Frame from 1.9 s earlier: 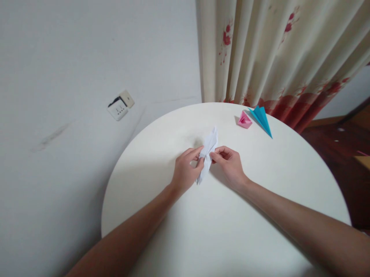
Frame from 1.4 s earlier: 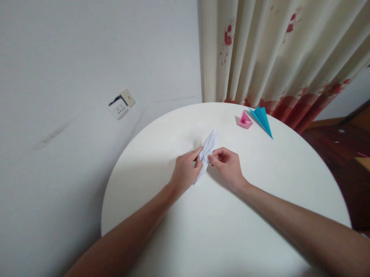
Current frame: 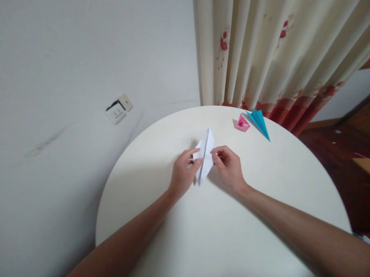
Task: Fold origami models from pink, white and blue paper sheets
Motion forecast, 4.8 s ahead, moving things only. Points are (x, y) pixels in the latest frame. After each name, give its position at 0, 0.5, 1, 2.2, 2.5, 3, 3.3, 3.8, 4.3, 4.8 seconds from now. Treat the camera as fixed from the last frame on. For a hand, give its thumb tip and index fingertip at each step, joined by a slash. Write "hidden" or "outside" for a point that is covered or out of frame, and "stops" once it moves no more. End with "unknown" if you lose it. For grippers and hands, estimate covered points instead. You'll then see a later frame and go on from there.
white origami paper: (205, 156) (202, 156) (203, 159) (200, 149) (193, 145) (208, 141) (207, 146) (206, 149) (202, 151) (203, 157)
left hand: (201, 159)/(201, 151) (200, 162)/(198, 146) (194, 156)/(198, 154) (186, 151)/(187, 154) (183, 150)/(184, 149) (201, 161)/(199, 155) (199, 159)/(204, 146) (194, 153)/(198, 156) (191, 153)/(191, 163) (195, 156)/(196, 150)
right hand: (213, 154)/(212, 155) (211, 158)/(207, 159) (215, 157)/(209, 157) (225, 143)/(222, 143) (212, 156)/(210, 146) (215, 152)/(215, 156) (205, 159)/(209, 165) (202, 163)/(207, 168) (208, 160)/(206, 155) (215, 159)/(206, 163)

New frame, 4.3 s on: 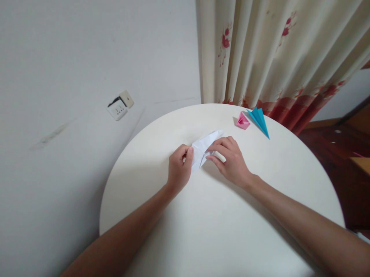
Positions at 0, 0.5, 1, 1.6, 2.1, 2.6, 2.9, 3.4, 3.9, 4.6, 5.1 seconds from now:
white origami paper: (203, 148) (204, 154) (202, 148) (200, 147) (202, 150) (203, 150) (202, 150) (202, 155) (207, 154) (200, 155) (200, 154)
left hand: (192, 149)/(192, 160) (196, 153)/(197, 147) (194, 151)/(200, 144) (188, 147)/(193, 143) (190, 150)/(198, 144) (196, 153)/(199, 144) (193, 154)/(197, 146) (191, 159)/(200, 149) (197, 158)/(201, 151) (189, 154)/(185, 145) (201, 161)/(207, 155)
right hand: (208, 156)/(207, 151) (215, 156)/(207, 159) (212, 154)/(209, 153) (207, 158)/(206, 153) (204, 162)/(203, 160) (211, 158)/(209, 161) (212, 157)/(209, 161) (200, 169)/(210, 172) (205, 169)/(208, 171) (216, 172)/(210, 171) (208, 163)/(205, 163)

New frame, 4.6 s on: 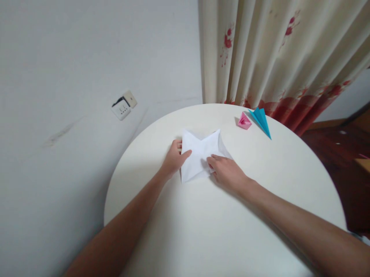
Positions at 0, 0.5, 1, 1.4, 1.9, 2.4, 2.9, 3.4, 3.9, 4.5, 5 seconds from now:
white origami paper: (201, 154) (202, 153) (200, 160) (198, 153) (198, 155) (199, 145) (180, 150) (176, 156) (155, 150) (151, 152) (151, 152)
pink origami paper: (244, 121) (244, 121) (244, 121) (244, 121) (244, 121) (244, 121) (244, 121) (244, 121) (243, 120) (199, 150) (202, 158)
left hand: (190, 152)/(186, 144) (202, 159)/(209, 153) (191, 152)/(187, 142) (210, 169)/(207, 153) (187, 154)/(185, 139) (195, 163)/(206, 156) (163, 145)/(161, 135) (191, 152)/(186, 142) (161, 138)/(154, 132) (194, 150)/(195, 146) (200, 156)/(204, 151)
right hand: (217, 170)/(211, 169) (209, 162)/(206, 162) (213, 154)/(217, 142) (216, 158)/(221, 146) (209, 160)/(214, 155) (227, 141)/(222, 143) (239, 134)/(234, 133) (233, 141)/(229, 140) (247, 127)/(248, 121) (199, 165)/(200, 173) (210, 159)/(206, 159)

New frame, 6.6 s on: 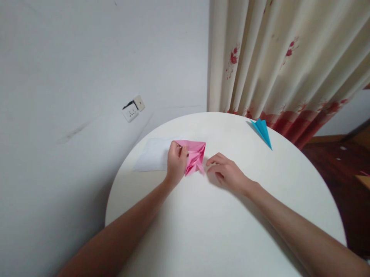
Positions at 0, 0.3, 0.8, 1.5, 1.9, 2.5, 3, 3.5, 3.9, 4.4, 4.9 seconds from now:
pink origami paper: (194, 156) (202, 163) (216, 162) (213, 166) (212, 167) (212, 168) (212, 168) (211, 165) (211, 167) (209, 165) (211, 152)
left hand: (188, 145)/(186, 148) (193, 150)/(193, 150) (210, 163)/(200, 159) (213, 166)/(212, 165) (212, 168)/(210, 166) (214, 170)/(210, 167) (215, 169)/(212, 166) (212, 169)/(208, 164) (214, 171)/(210, 165) (206, 162)/(207, 162) (197, 151)/(199, 153)
right hand: (216, 171)/(207, 174) (208, 164)/(203, 167) (217, 161)/(214, 167) (213, 159)/(213, 167) (212, 162)/(211, 170) (214, 164)/(213, 172) (218, 165)/(213, 170) (216, 157)/(214, 172) (214, 159)/(211, 171) (216, 159)/(217, 172) (227, 155)/(223, 168)

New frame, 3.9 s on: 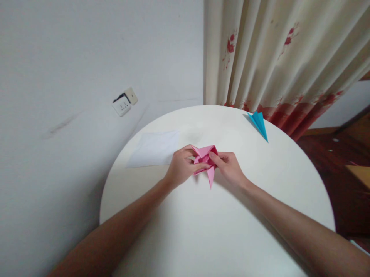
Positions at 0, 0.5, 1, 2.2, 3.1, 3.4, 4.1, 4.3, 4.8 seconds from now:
pink origami paper: (205, 162) (203, 160) (205, 146) (198, 148) (201, 152) (201, 151) (204, 152) (211, 153) (216, 155)
left hand: (209, 165)/(205, 159) (202, 156)/(202, 156) (191, 145)/(194, 148) (191, 145)/(191, 145) (197, 147)/(197, 144) (197, 147)/(197, 143) (198, 149)/(199, 146) (199, 150)/(200, 146) (196, 162)/(200, 154)
right hand: (209, 153)/(206, 165) (211, 153)/(213, 166) (222, 149)/(219, 162) (220, 150)/(220, 160) (217, 148)/(216, 149) (218, 149)/(214, 152) (226, 144)/(226, 150) (234, 141)/(237, 145) (244, 131)/(242, 137)

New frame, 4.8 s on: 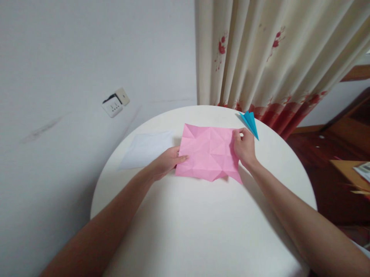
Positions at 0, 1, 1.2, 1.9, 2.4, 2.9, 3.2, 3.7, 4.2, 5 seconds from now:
pink origami paper: (209, 153) (207, 157) (206, 152) (201, 146) (206, 148) (147, 144) (150, 145) (147, 146) (148, 143) (141, 144)
blue paper airplane: (250, 122) (250, 122) (250, 122) (250, 122) (250, 122) (250, 122) (250, 122) (250, 122) (251, 122) (231, 126)
left hand: (190, 161)/(194, 153) (195, 162)/(183, 133) (186, 150)/(178, 132) (185, 149)/(179, 135) (191, 159)/(178, 128) (128, 149)/(132, 127) (154, 139)/(150, 131) (166, 144)/(163, 134) (167, 136)/(166, 130) (154, 143)/(150, 135)
right hand: (236, 129)/(234, 135) (231, 132)/(230, 137) (232, 129)/(229, 135) (218, 141)/(216, 145) (228, 134)/(224, 147) (218, 143)/(215, 155) (217, 144)/(214, 155) (220, 141)/(216, 149) (249, 136)/(252, 131) (241, 139)/(239, 136)

